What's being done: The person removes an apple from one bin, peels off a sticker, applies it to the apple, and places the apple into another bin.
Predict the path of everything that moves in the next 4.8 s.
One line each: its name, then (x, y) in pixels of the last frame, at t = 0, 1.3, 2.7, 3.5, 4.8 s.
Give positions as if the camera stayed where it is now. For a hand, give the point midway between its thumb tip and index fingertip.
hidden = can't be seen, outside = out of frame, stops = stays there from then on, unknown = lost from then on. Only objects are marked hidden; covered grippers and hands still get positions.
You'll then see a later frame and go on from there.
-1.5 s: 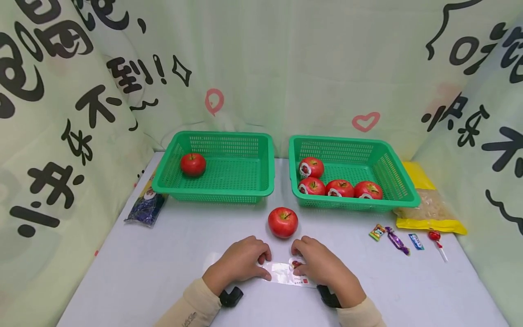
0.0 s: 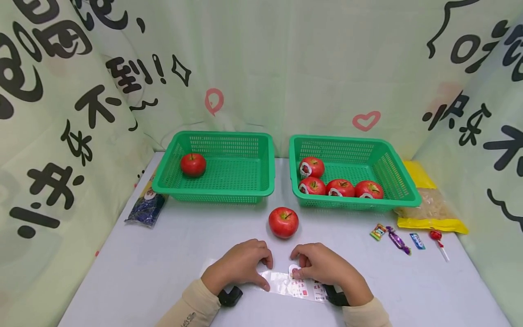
red apple: (284, 223) (284, 223) (275, 230) (279, 238) (281, 232)
red and white fruit sticker: (298, 282) (305, 246) (295, 245) (287, 235) (285, 234)
left hand: (275, 276) (285, 236) (279, 220) (283, 228) (282, 222)
right hand: (298, 266) (316, 236) (303, 234) (292, 228) (296, 223)

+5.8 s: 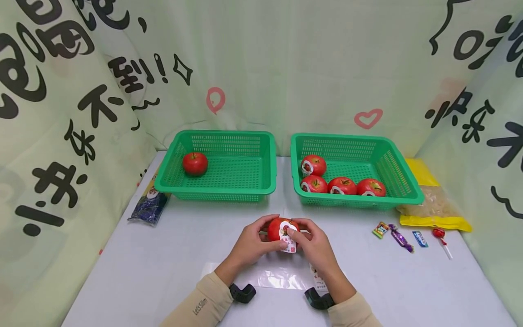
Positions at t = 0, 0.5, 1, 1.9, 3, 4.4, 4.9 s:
red apple: (282, 233) (281, 231) (280, 230) (281, 231) hidden (341, 167) (341, 167)
red and white fruit sticker: (288, 237) (284, 230) (282, 226) (285, 227) hidden (334, 166) (334, 166)
left hand: (289, 226) (286, 223) (285, 223) (287, 227) (311, 182) stops

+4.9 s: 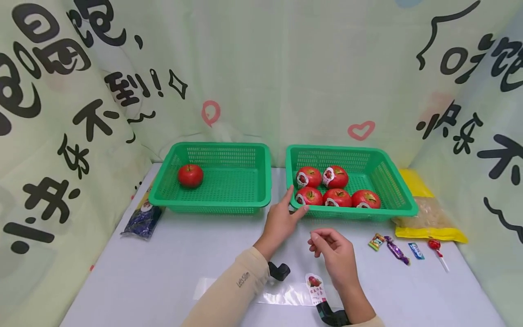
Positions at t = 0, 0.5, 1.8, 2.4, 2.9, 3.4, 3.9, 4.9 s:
red apple: (190, 176) (190, 176) (190, 176) (191, 179) (214, 192) (247, 190) (280, 241) (279, 243)
left hand: (306, 194) (284, 200) (176, 199) stops
right hand: (318, 230) (320, 232) (195, 179) (198, 183) (215, 189) (252, 189) (284, 239) (309, 247)

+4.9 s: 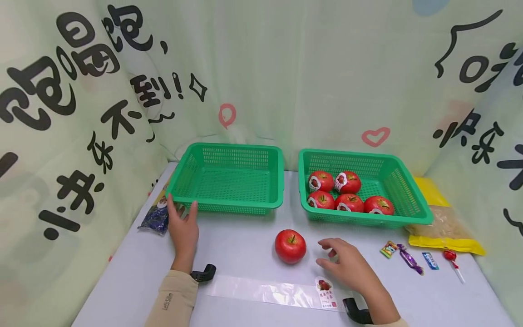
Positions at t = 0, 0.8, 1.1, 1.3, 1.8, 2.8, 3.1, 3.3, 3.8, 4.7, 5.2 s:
red apple: (290, 246) (290, 246) (290, 246) (290, 246) (290, 246) (290, 246) (290, 246) (290, 246) (290, 246) (286, 242) (281, 234)
red and white fruit sticker: (326, 292) (326, 292) (324, 292) (322, 291) (313, 282) (315, 285) (318, 273) (322, 263) (322, 257) (317, 265) (308, 255)
glossy sticker backing strip: (279, 293) (280, 291) (279, 290) (277, 289) (271, 284) stops
left hand: (190, 195) (281, 282) (279, 290) (276, 291) (275, 285) (278, 286) (278, 287) (278, 287) (280, 277) (292, 239) (284, 225)
right hand: (320, 250) (320, 272) (318, 270) (318, 269) (313, 270) (319, 274) (328, 265) (335, 259) (332, 252) (323, 252) (314, 242)

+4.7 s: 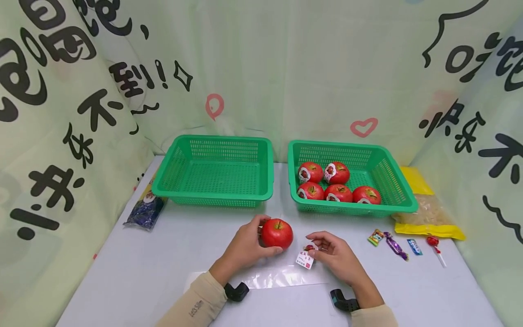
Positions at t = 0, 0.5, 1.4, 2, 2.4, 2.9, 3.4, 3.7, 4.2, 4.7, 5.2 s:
red and white fruit sticker: (307, 256) (298, 247) (281, 236) (282, 237) (282, 242) (274, 243) (278, 240) (278, 237) (278, 231) (280, 229) (290, 241)
left hand: (283, 231) (274, 218) (278, 223) (278, 225) (281, 226) (281, 226) (281, 226) (280, 226) (281, 226) (281, 226) (290, 235)
right hand: (313, 243) (304, 234) (285, 223) (290, 223) (290, 226) (286, 227) (289, 226) (287, 227) (288, 228) (288, 228) (292, 236)

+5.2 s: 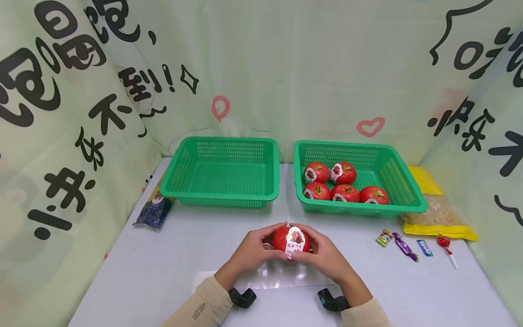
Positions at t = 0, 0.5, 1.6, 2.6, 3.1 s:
red apple: (290, 242) (321, 248) (374, 163) (371, 172) (370, 176)
red and white fruit sticker: (295, 242) (331, 252) (371, 167) (368, 175) (366, 180)
left hand: (296, 236) (310, 190) stops
right hand: (297, 237) (327, 240) (376, 160) unknown

